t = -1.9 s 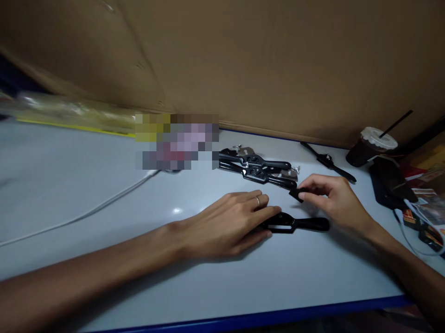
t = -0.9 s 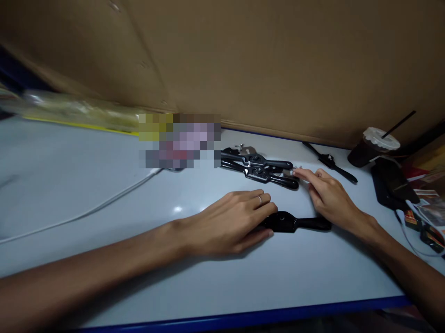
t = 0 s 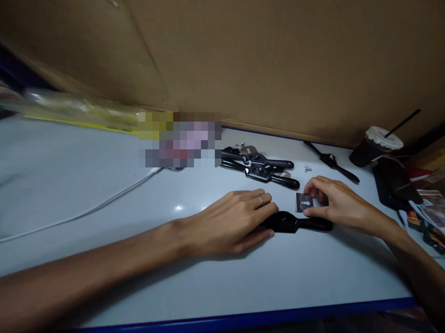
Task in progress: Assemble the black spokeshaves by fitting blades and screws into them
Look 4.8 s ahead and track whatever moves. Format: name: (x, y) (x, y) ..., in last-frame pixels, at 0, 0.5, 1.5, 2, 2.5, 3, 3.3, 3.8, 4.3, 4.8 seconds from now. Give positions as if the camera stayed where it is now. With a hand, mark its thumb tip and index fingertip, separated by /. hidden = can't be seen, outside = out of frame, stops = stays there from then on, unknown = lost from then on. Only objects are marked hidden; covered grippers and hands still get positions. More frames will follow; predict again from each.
slotted steel blade: (305, 202) (304, 197) (293, 204) (290, 208) (288, 213) (289, 213) (289, 213) hidden hidden hidden
silver thumb screw: (307, 168) (307, 168) (307, 168) (307, 168) (307, 168) (309, 173) (303, 184) (287, 212) (285, 213) (288, 216)
left hand: (270, 227)/(271, 221) (271, 227)/(270, 222) (270, 222)/(261, 223) (271, 220)/(261, 223) (271, 221)/(263, 221) (271, 226)/(263, 222) (271, 224)/(265, 222) (264, 216)/(264, 223) (264, 216)/(260, 224) (263, 217)/(260, 226)
right hand: (308, 210)/(307, 199) (308, 199)/(314, 203) (298, 194)/(296, 204) (293, 201)/(297, 209) (293, 202)/(295, 212) (314, 176)/(305, 178) (308, 194)/(308, 198) (290, 211)/(293, 219) stops

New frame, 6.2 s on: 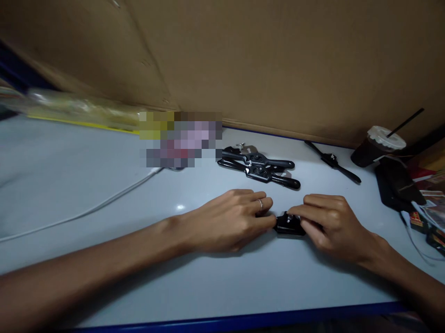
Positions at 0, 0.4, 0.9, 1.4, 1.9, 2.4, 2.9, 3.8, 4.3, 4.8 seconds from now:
left hand: (261, 219)/(258, 228) (263, 219)/(258, 229) (268, 226)/(282, 217) (268, 225)/(267, 226) (266, 224)/(265, 227) (265, 222)/(266, 227) (265, 222)/(266, 227) (267, 224)/(264, 227) (264, 224)/(264, 227) (265, 227)/(261, 230)
right hand: (303, 214)/(291, 223) (307, 214)/(295, 226) (306, 212)/(297, 221) (308, 214)/(308, 228) (310, 213)/(303, 223) (302, 222)/(293, 231) (303, 218)/(297, 228) (307, 219)/(285, 224) (307, 217)/(305, 221) (300, 235)/(306, 235)

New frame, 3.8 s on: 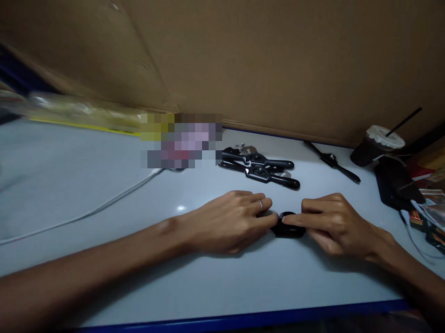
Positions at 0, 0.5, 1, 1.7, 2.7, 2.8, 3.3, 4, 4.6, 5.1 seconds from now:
right hand: (306, 219)/(284, 224) (307, 217)/(305, 220) (300, 235)/(306, 234) (310, 229)/(304, 229) (310, 230)/(303, 230) (309, 229)/(302, 229) (311, 229)/(304, 230) (311, 229)/(306, 231) (311, 229)/(305, 230) (294, 221)/(290, 220)

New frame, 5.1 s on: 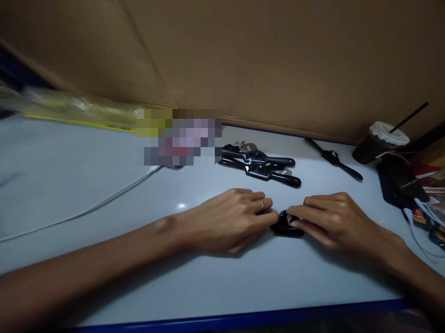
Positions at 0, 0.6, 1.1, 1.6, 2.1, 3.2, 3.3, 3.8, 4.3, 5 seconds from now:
left hand: (265, 223)/(263, 226) (263, 219)/(261, 227) (264, 220)/(261, 226) (266, 220)/(261, 228) (267, 222)/(265, 224) (266, 221)/(264, 225) (266, 221)/(264, 225) (270, 229)/(267, 219) (267, 224)/(272, 216) (268, 224)/(274, 215)
right hand: (295, 220)/(290, 219) (308, 224)/(294, 218) (306, 224)/(298, 222) (307, 224)/(300, 223) (309, 223)/(291, 212) (289, 219)/(289, 219) (288, 219)/(289, 219) (310, 223)/(308, 226) (308, 224)/(304, 227) (305, 225)/(302, 224)

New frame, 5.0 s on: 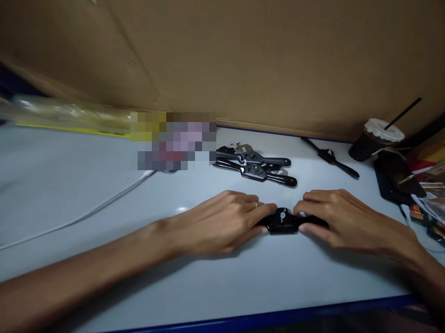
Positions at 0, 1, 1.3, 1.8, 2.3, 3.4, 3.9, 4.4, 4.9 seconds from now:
black spokeshave body: (283, 223) (284, 223) (291, 222) (352, 203) (333, 170) stops
black spokeshave body: (254, 173) (254, 173) (254, 171) (262, 182) (289, 234) (291, 228) stops
slotted steel blade: (282, 171) (282, 171) (282, 171) (282, 171) (279, 175) (295, 189) (289, 223) stops
left hand: (264, 225)/(271, 216) (269, 225)/(263, 225) (265, 202)/(269, 196) (249, 186)/(263, 179) (271, 227)/(279, 226) (270, 227)/(277, 223) (269, 225)/(271, 224) (275, 236)/(275, 224) (247, 175)/(251, 177)
right hand: (302, 224)/(299, 224) (281, 226)/(284, 215) (289, 230)/(290, 224) (342, 203)/(343, 201) (296, 193)/(278, 184) (298, 189)/(301, 189) (292, 214)/(298, 222) (293, 202)/(307, 214) (301, 192)/(319, 201)

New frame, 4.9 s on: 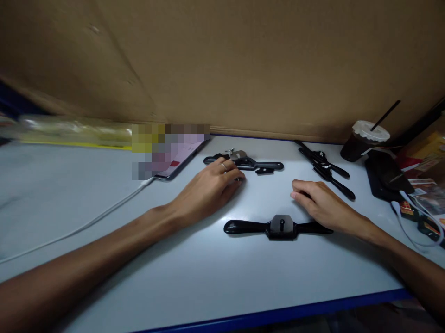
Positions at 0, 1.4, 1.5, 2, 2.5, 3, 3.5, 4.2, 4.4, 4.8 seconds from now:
black cap iron: (264, 171) (277, 199) (277, 199) (281, 216) (278, 230) stops
silver thumb screw: (237, 179) (250, 197) (251, 199) (249, 198) (247, 197) (245, 196) (248, 208) (255, 224) (259, 217) hidden
left hand: (240, 180)/(244, 182) (247, 202)/(264, 195) (248, 200)/(259, 199) (246, 195)/(250, 198) (245, 188)/(254, 191) (249, 196)/(252, 192) (259, 207)/(257, 202) (268, 225)/(260, 224) (267, 218)/(260, 222) (267, 239)/(261, 227)
right hand: (292, 194)/(308, 201) (280, 195)/(284, 195) (279, 202)/(283, 196) (288, 212)/(296, 217) (284, 216)/(287, 227) (285, 205)/(283, 213) (276, 212)/(275, 215) (267, 225)/(257, 230) (274, 212)/(269, 222) (286, 215)/(286, 225)

